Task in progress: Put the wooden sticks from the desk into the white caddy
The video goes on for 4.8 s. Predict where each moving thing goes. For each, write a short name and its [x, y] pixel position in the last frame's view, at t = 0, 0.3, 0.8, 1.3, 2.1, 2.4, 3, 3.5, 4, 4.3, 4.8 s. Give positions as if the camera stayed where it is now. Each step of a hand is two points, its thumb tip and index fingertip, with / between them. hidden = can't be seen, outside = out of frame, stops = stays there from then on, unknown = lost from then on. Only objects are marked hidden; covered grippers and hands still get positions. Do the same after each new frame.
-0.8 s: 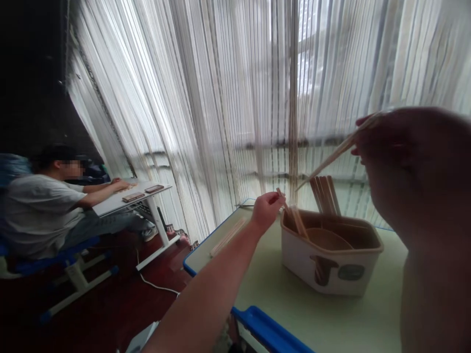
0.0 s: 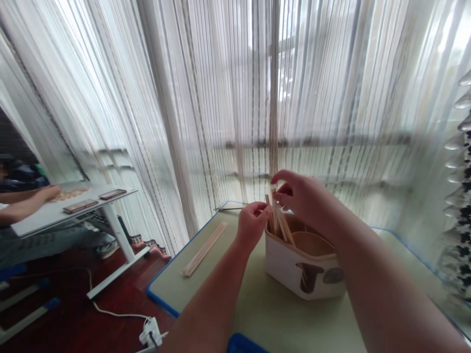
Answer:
light wooden chopsticks: [278, 213] [279, 224] [277, 225] hidden hidden hidden hidden hidden hidden hidden hidden
light wooden chopsticks: [206, 249] [206, 249] [206, 249] [206, 249] [203, 252] [202, 253] [201, 250] [190, 232] [214, 234] [222, 236] [222, 232]
left hand: [271, 207]/[269, 208] [269, 208]/[269, 212] [268, 207]/[267, 204] [271, 210]/[266, 208] [225, 228]/[220, 222] [202, 250]/[194, 250] [200, 247]/[198, 250] [191, 238]/[194, 238] [210, 249]/[213, 247] [224, 258]/[225, 252] [225, 250]/[225, 250]
right hand: [276, 194]/[271, 187] [273, 198]/[267, 198] [279, 204]/[263, 199] [284, 185]/[276, 185] [282, 180]/[273, 175] [227, 219]/[217, 202] [237, 271]/[226, 257] [229, 256]/[222, 244] [217, 224]/[216, 223] [219, 221]/[217, 223] [223, 221]/[223, 219]

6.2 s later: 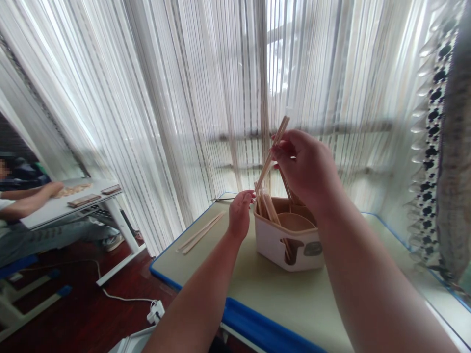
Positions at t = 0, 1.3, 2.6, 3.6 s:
light wooden chopsticks: [272, 155] [261, 204] hidden hidden
light wooden chopsticks: [201, 233] [201, 233] [201, 233] [210, 226]
left hand: [248, 194]/[255, 192] [258, 197]/[257, 192] [216, 217]/[216, 212] [205, 228]/[206, 230]
right hand: [276, 147]/[274, 140] [262, 198]/[265, 199] [231, 186]/[232, 184] [219, 200]/[219, 200]

